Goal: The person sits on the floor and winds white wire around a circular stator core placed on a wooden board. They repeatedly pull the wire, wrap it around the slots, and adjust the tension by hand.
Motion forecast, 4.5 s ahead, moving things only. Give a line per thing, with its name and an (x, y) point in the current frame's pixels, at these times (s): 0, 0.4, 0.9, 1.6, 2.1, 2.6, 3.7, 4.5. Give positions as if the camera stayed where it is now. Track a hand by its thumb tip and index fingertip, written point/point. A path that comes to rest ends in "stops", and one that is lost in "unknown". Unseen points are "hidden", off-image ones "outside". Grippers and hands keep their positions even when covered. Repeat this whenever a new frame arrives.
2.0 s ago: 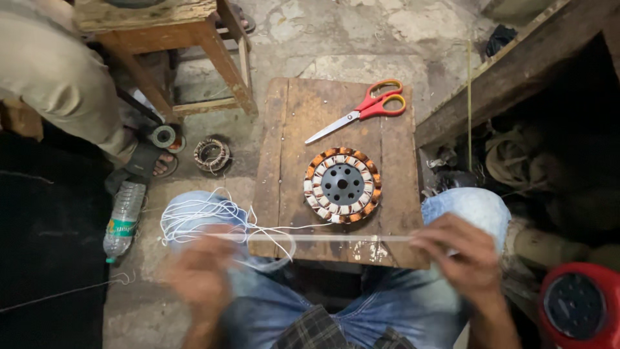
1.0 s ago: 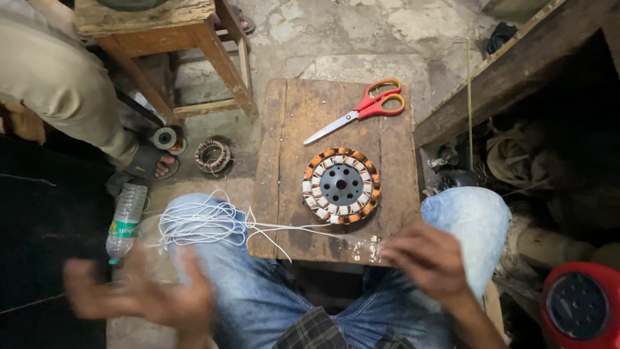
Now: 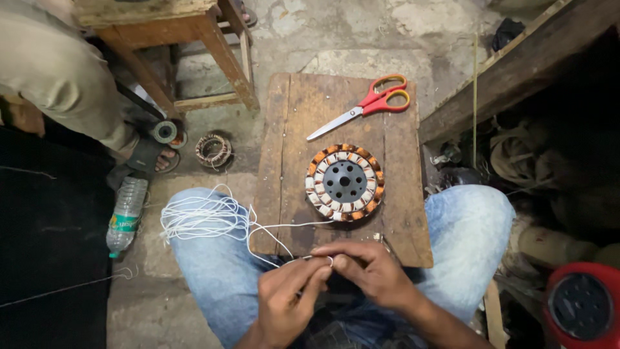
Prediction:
left hand: (326, 270)/(324, 262) (332, 292)/(327, 287) (312, 297)/(320, 282) (335, 238)/(333, 230) (346, 240)/(339, 239) (337, 232)/(334, 230) (333, 231)/(334, 215) (357, 276)/(356, 263)
right hand: (333, 268)/(316, 255) (400, 236)/(392, 225) (403, 218)/(402, 195) (377, 236)/(380, 226) (387, 239)/(391, 232) (390, 219)/(396, 213) (367, 200)/(366, 197) outside/(300, 338)

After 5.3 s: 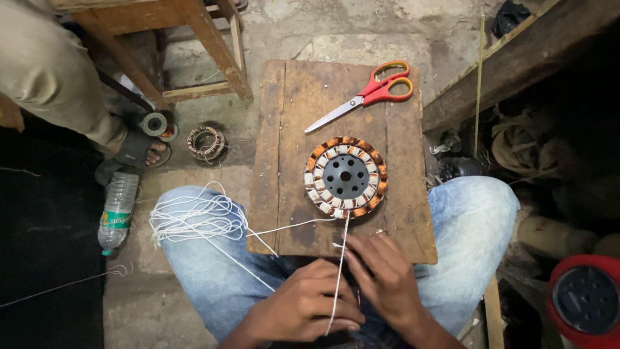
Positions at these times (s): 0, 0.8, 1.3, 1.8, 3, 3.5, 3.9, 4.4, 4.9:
long white binding cord: (218, 221) (220, 223) (223, 226) (225, 227) (228, 235) (231, 230) (232, 227) (237, 228) (248, 229)
left hand: (354, 331)/(357, 321) (337, 272)/(341, 267) (337, 270)/(335, 260) (331, 263)/(328, 251) (347, 283)/(343, 272) (351, 286)/(349, 274) (355, 290)/(353, 279) (354, 288)/(353, 279) (355, 294)/(356, 285)
right hand: (347, 253)/(347, 232) (350, 247)/(361, 229) (339, 316)/(350, 301) outside (362, 347)/(364, 339) (339, 314)/(334, 299) (346, 235)/(351, 228) (349, 246)/(357, 234) (352, 257)/(361, 252)

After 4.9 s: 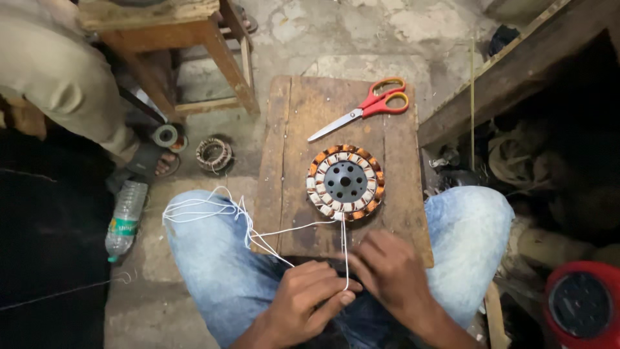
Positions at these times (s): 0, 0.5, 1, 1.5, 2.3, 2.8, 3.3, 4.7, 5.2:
long white binding cord: (250, 231) (248, 233) (251, 236) (255, 237) (261, 244) (271, 250) (333, 262) (341, 272) (342, 288)
left hand: (352, 294)/(353, 286) (347, 292)/(345, 281) (343, 291)/(343, 280) (346, 291)/(343, 279) (337, 279)/(336, 271) (339, 280)/(337, 270) (336, 276)/(332, 266) (343, 288)/(341, 278) (345, 298)/(342, 286)
right hand: (351, 261)/(360, 257) (363, 307)/(369, 301) (365, 327)/(363, 321) (337, 290)/(344, 284) (345, 246)/(355, 239) (352, 254)/(362, 241) (350, 311)/(368, 298) (345, 248)/(353, 232) (353, 299)/(355, 286)

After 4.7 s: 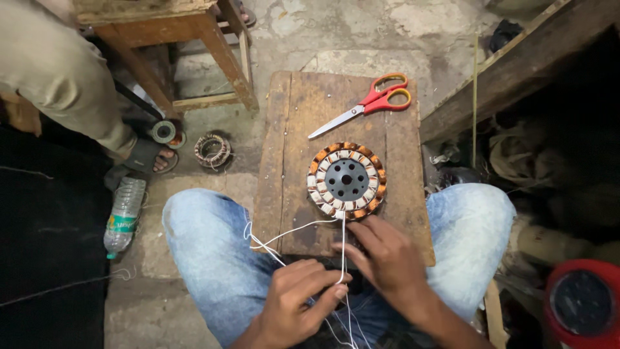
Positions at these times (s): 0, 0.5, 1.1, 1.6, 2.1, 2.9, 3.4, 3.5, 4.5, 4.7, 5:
long white binding cord: (343, 271) (344, 288) (339, 294) (343, 303) (357, 307) (355, 307) (353, 305) (354, 306) (342, 309) (344, 306) (341, 301)
left hand: (345, 287)/(343, 278) (347, 297)/(344, 286) (351, 318)/(354, 308) (350, 343)/(365, 338) (340, 277)/(353, 259) (330, 209)/(331, 195) (330, 228)/(337, 212) (330, 229)/(338, 213) (333, 227)/(341, 207) stops
right hand: (347, 248)/(354, 232) (355, 298)/(356, 286) (368, 325)/(365, 312) (363, 295)/(346, 284) (359, 268)/(354, 245) (349, 210)/(350, 204) (347, 203)/(350, 198) (347, 204)/(350, 199) (444, 238)/(451, 226) (439, 244)/(447, 230) (437, 257)/(447, 243)

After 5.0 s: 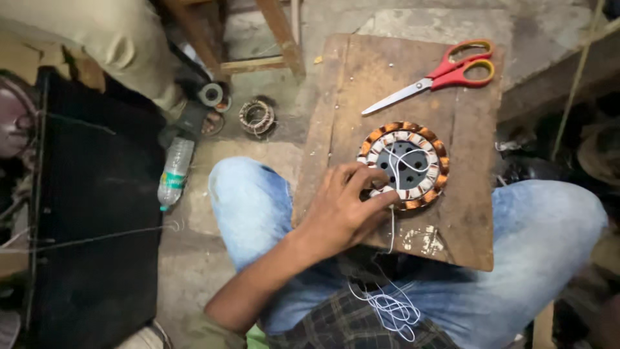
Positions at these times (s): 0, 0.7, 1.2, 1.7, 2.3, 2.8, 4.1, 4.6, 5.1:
long white binding cord: (389, 301) (408, 311) (410, 317) (404, 316) (397, 307) (393, 306) (362, 221) (358, 245) (284, 220)
left hand: (387, 220)/(400, 198) (390, 220)/(403, 197) (391, 217)/(406, 197) (390, 218)/(404, 197) (393, 219)/(403, 197) (390, 218)/(403, 199) (255, 227)/(260, 222) (341, 267)/(342, 269) (363, 289)/(356, 244)
right hand: (511, 270)/(526, 255) (386, 263)/(381, 253) (389, 256)/(393, 249) (398, 232)/(412, 221) (442, 272)/(423, 288) (421, 292)/(405, 303) (560, 211)/(563, 204) (431, 261)/(435, 247) (392, 283)/(393, 272)

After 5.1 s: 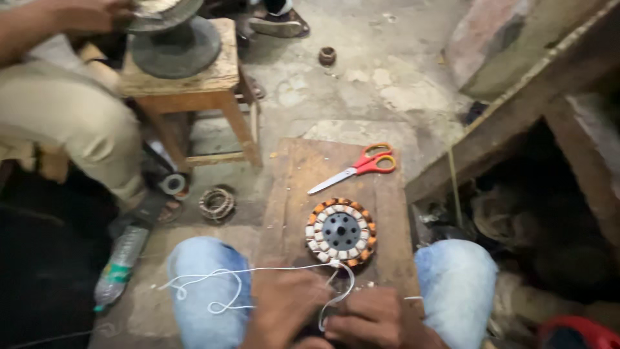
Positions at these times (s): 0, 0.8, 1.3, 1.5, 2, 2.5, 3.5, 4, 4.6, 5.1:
long white binding cord: (247, 281) (242, 279) (248, 268) (235, 278) (227, 269) (238, 261) (224, 269) (222, 269) (226, 263) (224, 289)
left hand: (318, 342)/(310, 299) (335, 340)/(337, 302) (222, 249)/(204, 235) (333, 330)/(331, 298) (286, 278)/(277, 263) (185, 245)/(170, 233) (321, 307)/(325, 301) (315, 300)/(295, 268) (271, 267)/(247, 250) (223, 282)/(220, 271)
right hand: (342, 334)/(342, 322) (346, 320)/(348, 308) (384, 297)/(384, 287) (342, 322)/(341, 313) (375, 299)/(375, 289) (419, 282)/(421, 272) (367, 306)/(370, 296) (362, 315)/(364, 304) (381, 290)/(380, 281) (386, 288)/(388, 277)

